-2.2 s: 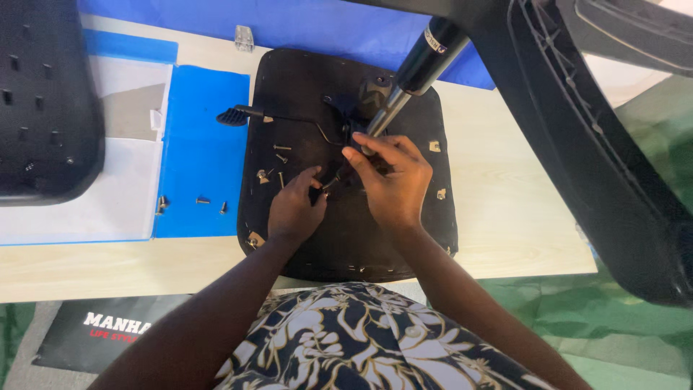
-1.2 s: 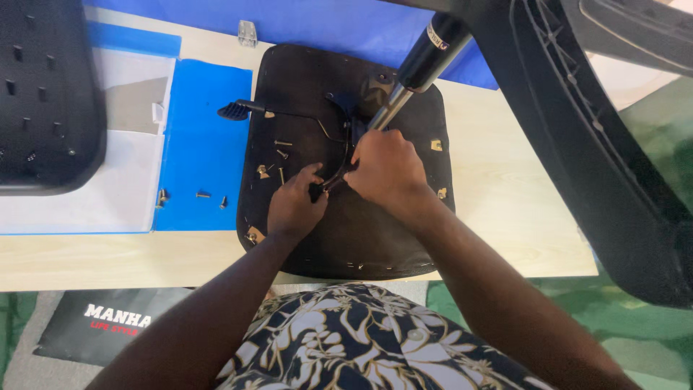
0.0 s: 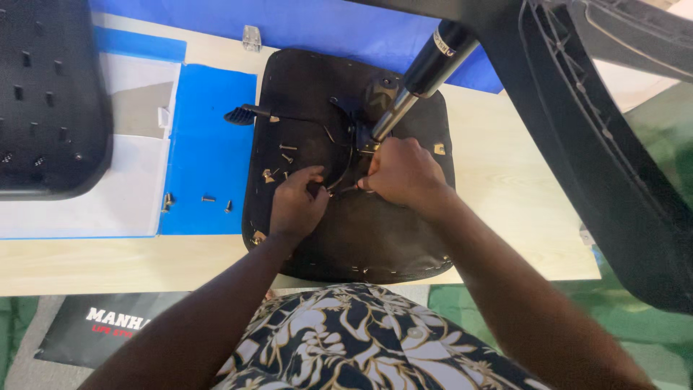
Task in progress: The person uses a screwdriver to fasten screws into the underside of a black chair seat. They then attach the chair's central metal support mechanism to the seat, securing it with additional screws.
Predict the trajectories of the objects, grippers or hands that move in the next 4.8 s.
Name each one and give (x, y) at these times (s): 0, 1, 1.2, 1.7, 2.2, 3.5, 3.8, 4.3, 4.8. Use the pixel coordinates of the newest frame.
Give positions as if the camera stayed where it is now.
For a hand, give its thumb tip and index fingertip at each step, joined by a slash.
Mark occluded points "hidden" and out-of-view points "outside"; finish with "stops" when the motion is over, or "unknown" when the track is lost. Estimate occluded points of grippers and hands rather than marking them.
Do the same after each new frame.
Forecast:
screwdriver with dark handle: (360, 185) (416, 187) (426, 179) (433, 170) (411, 163) (365, 163) (359, 170) (362, 190) (359, 202)
left hand: (322, 191)/(319, 170) (342, 180)/(337, 175) (352, 190)/(349, 189) (347, 176)/(348, 176) (342, 178)/(341, 177) (328, 186)/(329, 184) (327, 192)/(329, 190) (332, 209)/(332, 209) (337, 223)/(332, 213)
right hand: (361, 184)/(375, 181) (420, 197)/(426, 191) (431, 186)/(442, 184) (439, 166)/(457, 158) (413, 160)/(427, 148) (365, 155)/(379, 136) (358, 162)/(371, 141) (368, 177)/(358, 151) (358, 201)/(352, 174)

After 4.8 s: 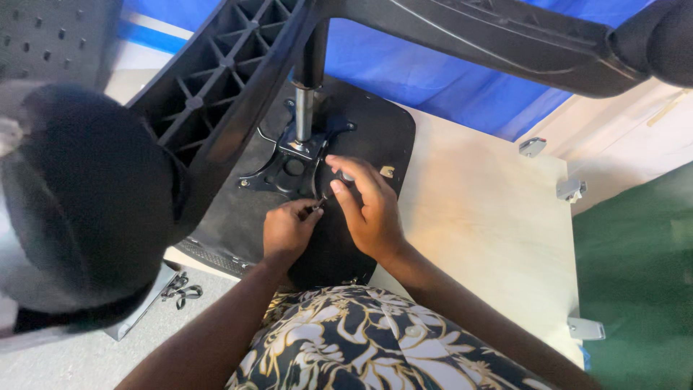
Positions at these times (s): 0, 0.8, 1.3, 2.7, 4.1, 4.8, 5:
right hand: (337, 182)/(334, 154) (330, 191)/(327, 164) (327, 191)/(323, 172) (340, 180)/(331, 158) (328, 188)/(324, 164) stops

